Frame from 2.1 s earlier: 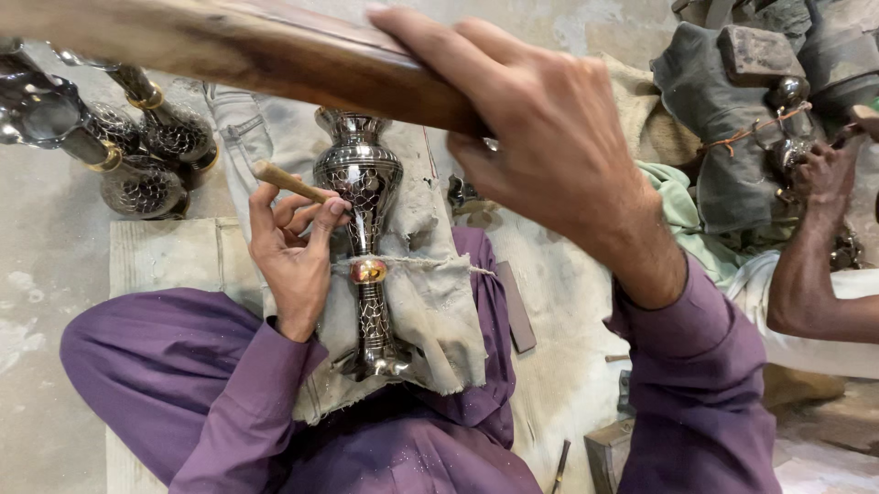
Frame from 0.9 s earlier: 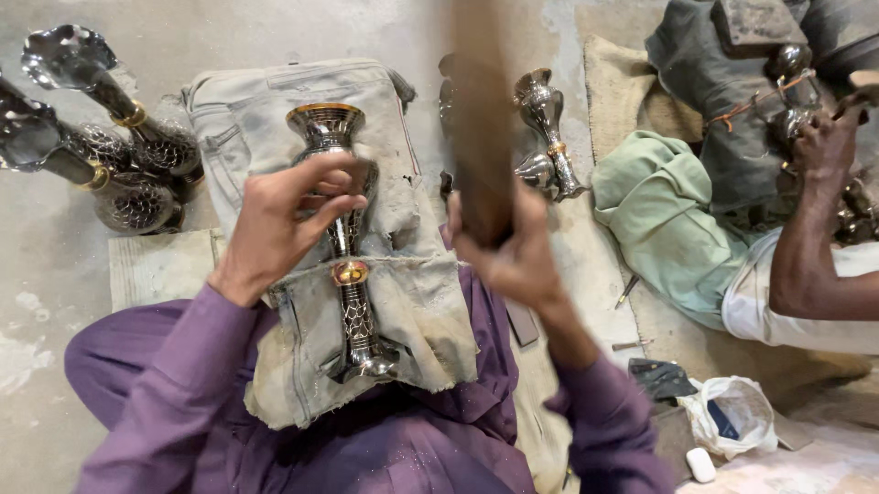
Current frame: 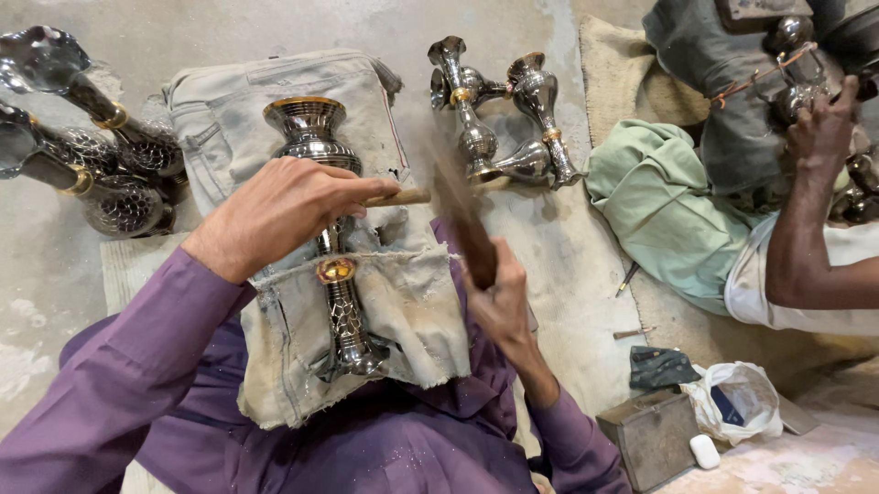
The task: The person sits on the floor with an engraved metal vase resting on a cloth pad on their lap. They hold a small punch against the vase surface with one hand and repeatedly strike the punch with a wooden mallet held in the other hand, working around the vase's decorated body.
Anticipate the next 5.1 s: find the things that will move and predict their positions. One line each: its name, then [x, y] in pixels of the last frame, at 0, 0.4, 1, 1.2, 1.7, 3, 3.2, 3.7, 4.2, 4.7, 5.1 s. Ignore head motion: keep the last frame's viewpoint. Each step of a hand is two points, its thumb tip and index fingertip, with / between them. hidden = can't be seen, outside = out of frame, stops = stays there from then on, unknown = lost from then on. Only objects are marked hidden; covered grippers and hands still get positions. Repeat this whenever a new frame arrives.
flat wooden mallet stick: [456, 206] [491, 179] [465, 130] [431, 147] [364, 126] [442, 91] [438, 100] [433, 99] [471, 135] [510, 181] [463, 216]
small engraving punch: [389, 199] [377, 187] [347, 171] [329, 178] [309, 192] [333, 173] [336, 175] [337, 168] [373, 171] [386, 189] [385, 201]
left hand: [358, 203]/[394, 178] [356, 206]/[376, 168] [336, 201]/[337, 157] [333, 197]/[318, 156] [321, 201]/[294, 172] [333, 198]/[321, 154] [335, 199]/[323, 158] [338, 196]/[325, 152] [363, 201]/[371, 155] [357, 209]/[384, 174] [352, 206]/[385, 184]
right hand: [463, 269]/[471, 253] [480, 239]/[495, 210] [481, 204]/[488, 145] [489, 195]/[484, 133] [467, 175]/[451, 102] [469, 163]/[492, 92] [481, 176]/[486, 100] [478, 167]/[479, 103] [482, 195]/[485, 156] [481, 229]/[495, 206] [470, 264]/[479, 243]

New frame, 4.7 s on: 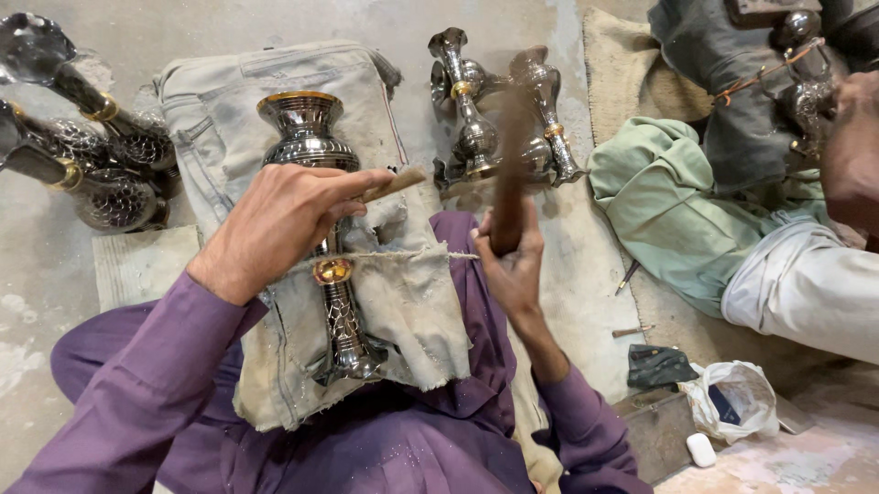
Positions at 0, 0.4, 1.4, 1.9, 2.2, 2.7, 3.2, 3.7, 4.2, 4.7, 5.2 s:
flat wooden mallet stick: [511, 178] [463, 213] [314, 378] [524, 246] [470, 160] [529, 170] [505, 128] [427, 77] [416, 99] [391, 131] [391, 112]
small engraving punch: [385, 187] [384, 198] [281, 265] [304, 155] [368, 180] [386, 189] [365, 176] [318, 165] [306, 171] [307, 176] [332, 165]
left hand: [355, 207]/[383, 171] [350, 203]/[384, 181] [315, 278]/[276, 248] [317, 187]/[297, 135] [354, 203]/[376, 166] [354, 203]/[390, 171] [355, 200]/[362, 159] [328, 189]/[307, 150] [335, 187]/[294, 152] [334, 189]/[294, 160] [338, 187]/[321, 145]
right hand: [481, 227]/[496, 204] [469, 261]/[479, 240] [398, 368]/[382, 338] [419, 291]/[438, 277] [465, 250]/[480, 212] [502, 235]/[526, 194] [511, 208]/[530, 134] [496, 156]/[466, 74] [519, 143]/[474, 64] [486, 133]/[440, 86] [492, 144]/[455, 84]

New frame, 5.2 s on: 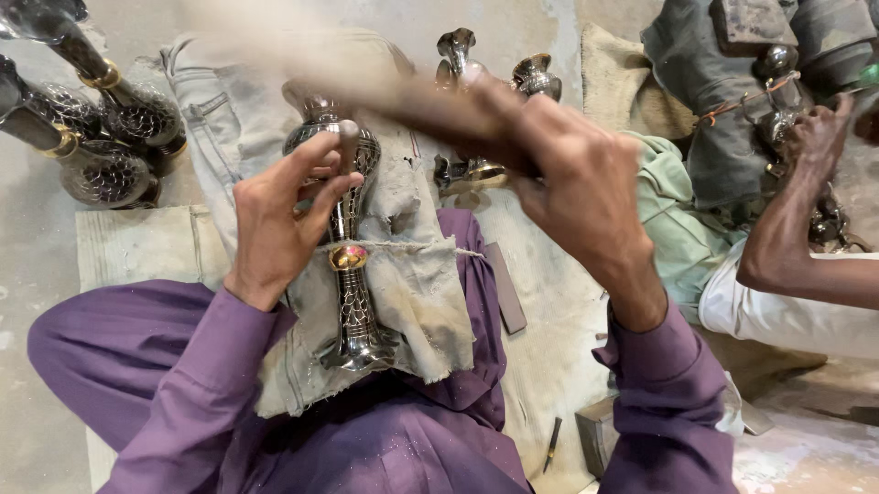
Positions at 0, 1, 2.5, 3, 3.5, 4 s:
flat wooden mallet stick: [412, 103] [476, 172] [501, 197] [495, 183] [483, 131] [428, 131]
small engraving punch: [346, 151] [396, 169] [395, 166] [406, 171] [381, 152] [338, 153]
left hand: [349, 175]/[338, 130] [375, 193]/[396, 148] [371, 186]/[398, 143] [373, 180]/[408, 155] [367, 175]/[379, 134] [335, 170]/[324, 129]
right hand: [505, 143]/[481, 80] [499, 223]/[500, 171] [484, 255]/[514, 218] [509, 244]/[526, 207] [535, 192]/[542, 137] [518, 161]/[490, 102]

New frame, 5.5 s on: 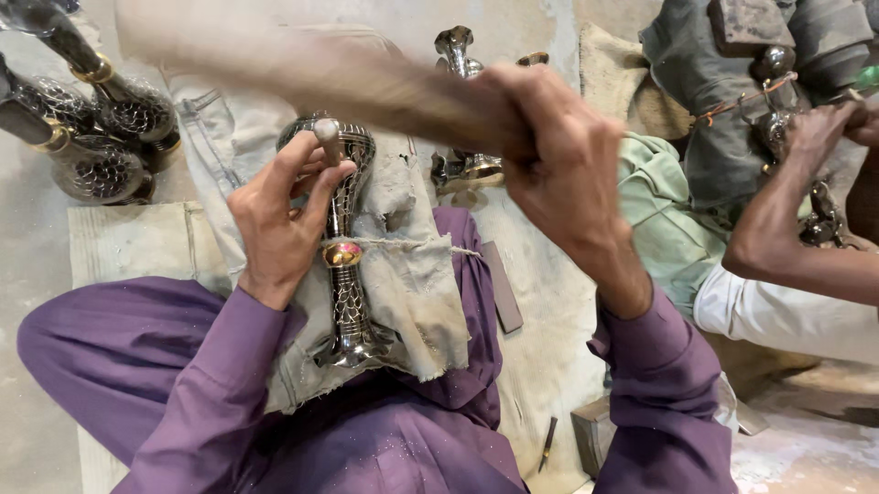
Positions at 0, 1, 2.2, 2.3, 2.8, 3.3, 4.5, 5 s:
flat wooden mallet stick: [391, 96] [428, 112] [475, 192] [547, 216] [448, 197] [488, 179] [453, 104] [440, 116]
small engraving punch: [331, 145] [365, 150] [395, 167] [401, 167] [397, 154] [388, 154] [326, 139] [309, 161]
left hand: [341, 165]/[318, 132] [361, 174]/[364, 130] [365, 180]/[405, 150] [370, 180]/[401, 147] [371, 174]/[403, 136] [364, 168]/[387, 133] [328, 157]/[311, 113] [332, 162]/[290, 141]
right hand: [503, 124]/[481, 74] [502, 158]/[500, 117] [492, 230]/[501, 207] [500, 223]/[528, 201] [464, 253]/[471, 192] [508, 230]/[514, 178] [506, 107]/[459, 57] [473, 102]/[377, 60]

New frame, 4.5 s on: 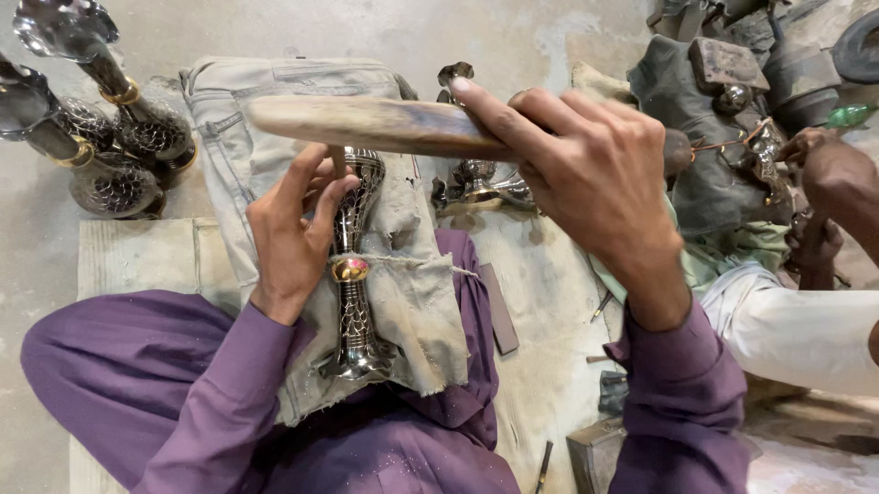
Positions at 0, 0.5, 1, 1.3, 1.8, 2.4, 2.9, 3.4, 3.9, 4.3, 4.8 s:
flat wooden mallet stick: [460, 133] [450, 144] [419, 111] [399, 131] [430, 137] [431, 102] [473, 105] [490, 144] [463, 184] [487, 168] [468, 121]
small engraving punch: [338, 162] [320, 182] [306, 172] [301, 178] [318, 176] [341, 156] [364, 158] [360, 158] [383, 151] [391, 164] [364, 144]
left hand: [338, 179]/[325, 137] [342, 184]/[303, 163] [340, 180]/[299, 158] [337, 183]/[297, 167] [342, 182]/[304, 161] [349, 178]/[333, 143] [362, 181]/[359, 141] [359, 175]/[359, 132] [366, 179]/[388, 130] [367, 185]/[395, 146] [356, 171]/[359, 126]
right hand: [508, 137]/[468, 92] [480, 132]/[395, 93] [496, 146]/[455, 66] [480, 126]/[422, 76] [480, 118]/[401, 88] [514, 144]/[485, 87] [522, 150]/[533, 91] [526, 196]/[522, 132] [508, 226]/[486, 169] [528, 205]/[529, 150] [541, 151]/[517, 100]

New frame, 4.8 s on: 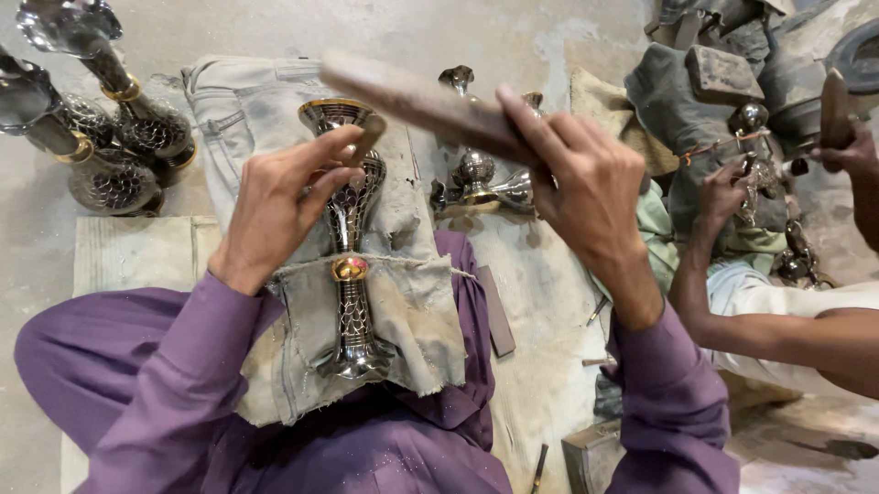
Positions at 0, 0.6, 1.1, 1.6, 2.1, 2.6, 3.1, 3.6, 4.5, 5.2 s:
flat wooden mallet stick: [467, 123] [344, 73] [280, 112] [397, 107] [291, 101] [324, 73] [349, 71] [394, 115] [508, 156] [522, 201]
small engraving punch: [364, 144] [301, 155] [292, 170] [293, 166] [297, 166] [314, 151] [329, 146] [331, 154] [317, 122] [403, 180]
left hand: [355, 171]/[359, 126] [332, 172]/[300, 147] [331, 179]/[291, 163] [333, 172]/[291, 159] [335, 172]/[292, 154] [342, 168]/[307, 140] [347, 171]/[321, 135] [343, 172]/[324, 139] [339, 154]/[321, 103] [375, 193]/[407, 164]
right hand: [539, 154]/[516, 103] [446, 67]/[366, 26] [394, 81]/[298, 44] [470, 78]/[379, 34] [416, 90]/[345, 29] [445, 90]/[399, 20] [447, 105]/[429, 46] [474, 90]/[454, 70] [504, 219]/[514, 189] [477, 271]/[514, 245]

